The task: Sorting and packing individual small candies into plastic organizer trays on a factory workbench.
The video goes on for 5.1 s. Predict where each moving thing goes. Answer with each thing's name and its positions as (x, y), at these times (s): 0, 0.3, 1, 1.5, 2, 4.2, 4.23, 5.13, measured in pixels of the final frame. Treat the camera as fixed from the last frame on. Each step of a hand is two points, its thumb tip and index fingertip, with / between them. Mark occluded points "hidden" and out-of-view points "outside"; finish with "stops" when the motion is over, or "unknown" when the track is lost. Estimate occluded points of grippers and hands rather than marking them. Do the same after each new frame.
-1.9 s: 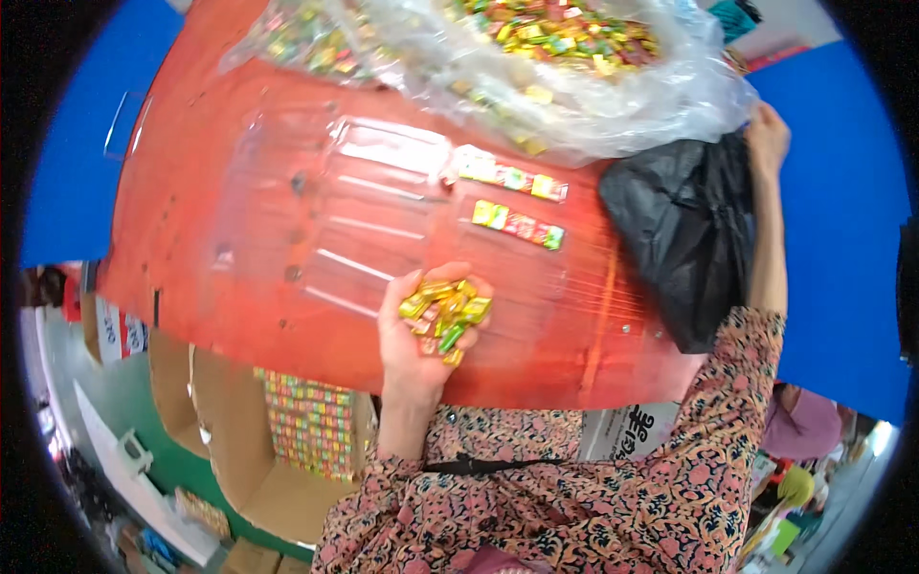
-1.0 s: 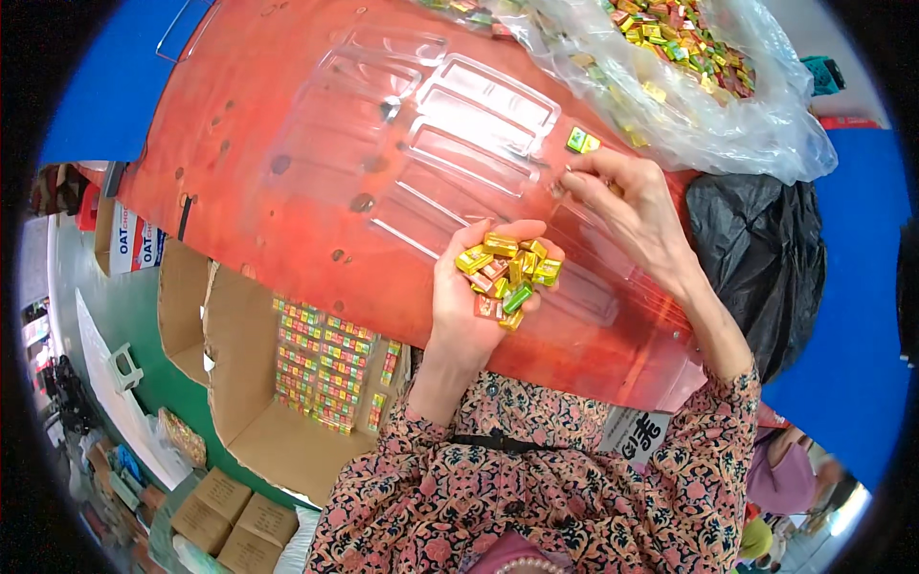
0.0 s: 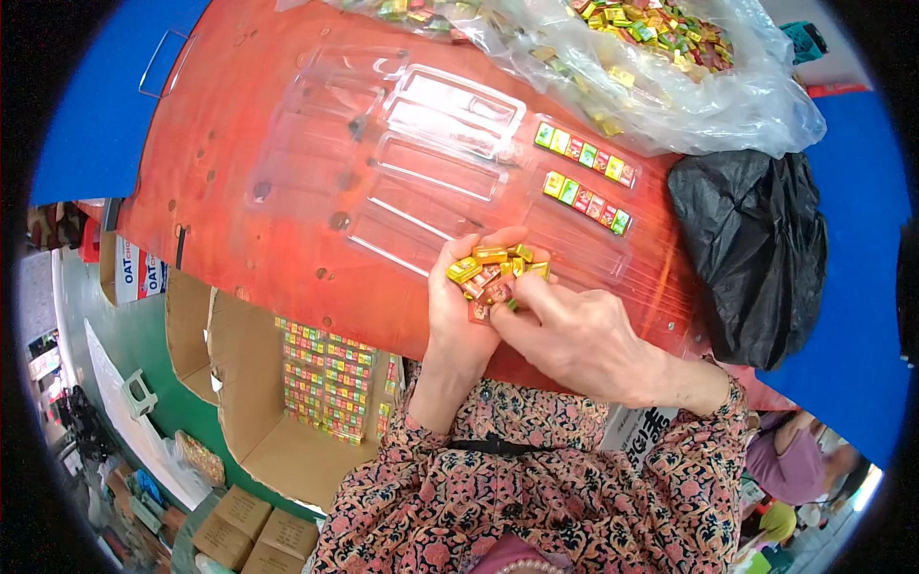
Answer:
handful of wrapped candies: (494, 276) (497, 276) (487, 280) (486, 285) (487, 287) (465, 278) (465, 279) (474, 286)
green wrapped candy: (511, 304) (539, 266) (596, 183) (593, 231) (588, 284) hidden hidden hidden
left hand: (467, 239)/(524, 232) (468, 240)/(522, 232) (454, 232)/(511, 227) (458, 237)/(509, 231) (462, 240)/(513, 238) (443, 232)/(487, 227) (443, 232)/(487, 227) (451, 239)/(497, 234)
right hand: (527, 329)/(509, 309) (533, 336)/(514, 318) (606, 167)/(585, 170) (544, 291)/(543, 261) (563, 280)/(565, 265) (612, 193)/(606, 189) (638, 189)/(626, 187) (641, 238)/(634, 223)

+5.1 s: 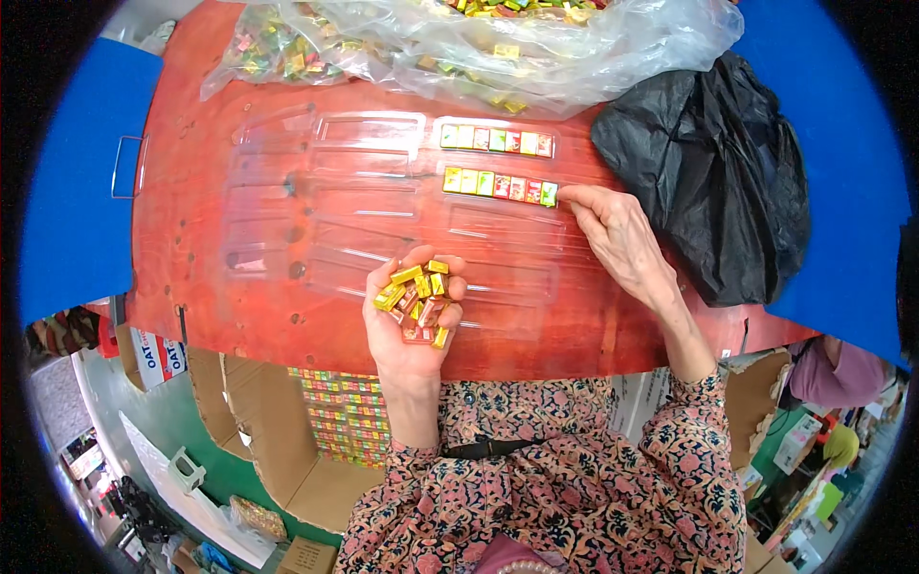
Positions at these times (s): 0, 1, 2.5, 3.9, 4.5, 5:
handful of wrapped candies: (416, 300) (406, 295) (410, 291) (413, 241) (416, 235) (402, 256)
green wrapped candy: hidden (502, 179) (574, 165) hidden hidden hidden
yellow wrapped candy: (452, 179) (452, 179) (531, 173) hidden hidden hidden
row of colorful wrapped candies: (508, 187) (508, 187) (508, 187) (513, 185) (497, 185) (480, 187)
left hand: (386, 262)/(422, 247) (377, 261)/(407, 244) (383, 255)/(414, 238) (386, 205)/(427, 184) (391, 199)/(432, 179) (378, 222)/(410, 198)
right hand: (582, 206)/(572, 193) (481, 185)/(484, 166) (541, 175)/(550, 168) (568, 210)/(563, 195) (552, 213)/(550, 192) (568, 197)/(565, 184)

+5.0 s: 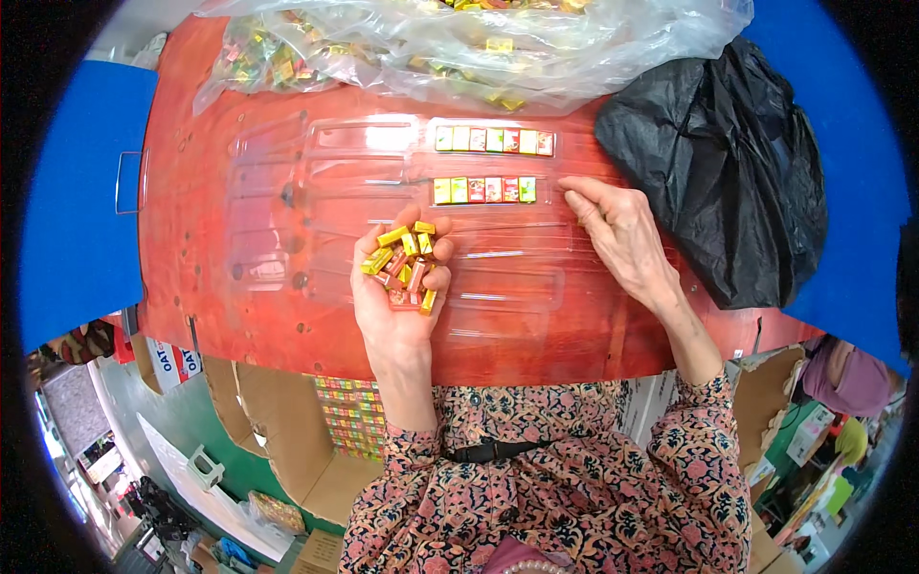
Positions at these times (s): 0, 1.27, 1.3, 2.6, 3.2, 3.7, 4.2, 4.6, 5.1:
handful of wrapped candies: (402, 263) (428, 271) (432, 270) (430, 288) (431, 285) (434, 285) (382, 306) (397, 317) (403, 316)
green wrapped candy: hidden (623, 228) (624, 227) (575, 186) (559, 185) (551, 197) (542, 210) (494, 240) (491, 241)
gold wrapped candy: hidden hidden hidden hidden hidden hidden (577, 203) (530, 234) (534, 239)
yellow wrapped candy: hidden (594, 212) (594, 211) (547, 179) (537, 187) stops
left hand: (376, 229)/(408, 204) (394, 234)/(430, 214) (400, 231)/(438, 212) (400, 247)/(439, 226) (402, 245)/(440, 224) (404, 245)/(444, 222) (354, 273)/(387, 247) (367, 284)/(396, 261) (375, 280)/(405, 257)
right hand: (572, 197)/(569, 182) (596, 226)/(604, 204) (595, 227)/(603, 204) (561, 194)/(555, 167) (550, 199)/(553, 177) (554, 192)/(551, 177) (538, 203)/(527, 198) (500, 238)/(500, 226) (530, 219)/(518, 217)

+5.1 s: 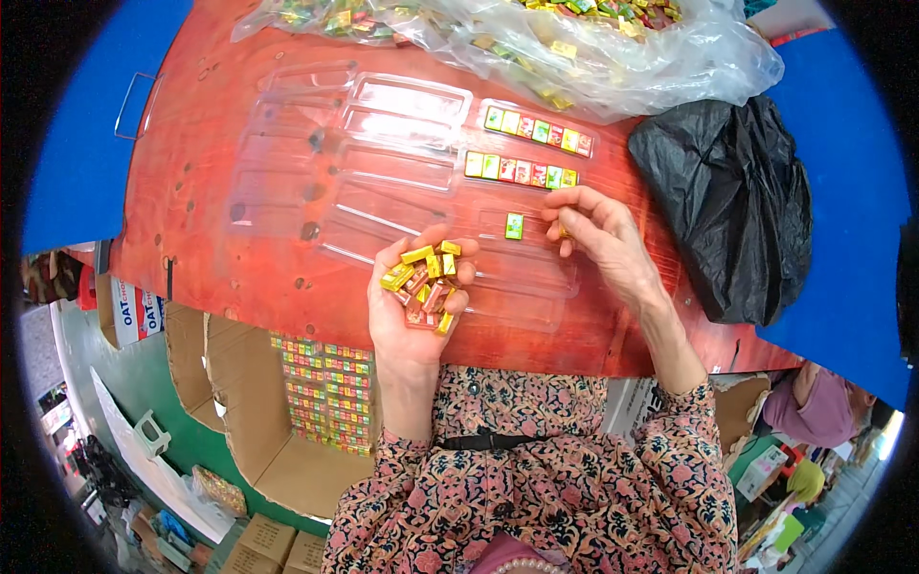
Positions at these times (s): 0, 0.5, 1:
right hand: (562, 210)/(547, 207) (550, 227)/(553, 213) (558, 211)/(561, 196)

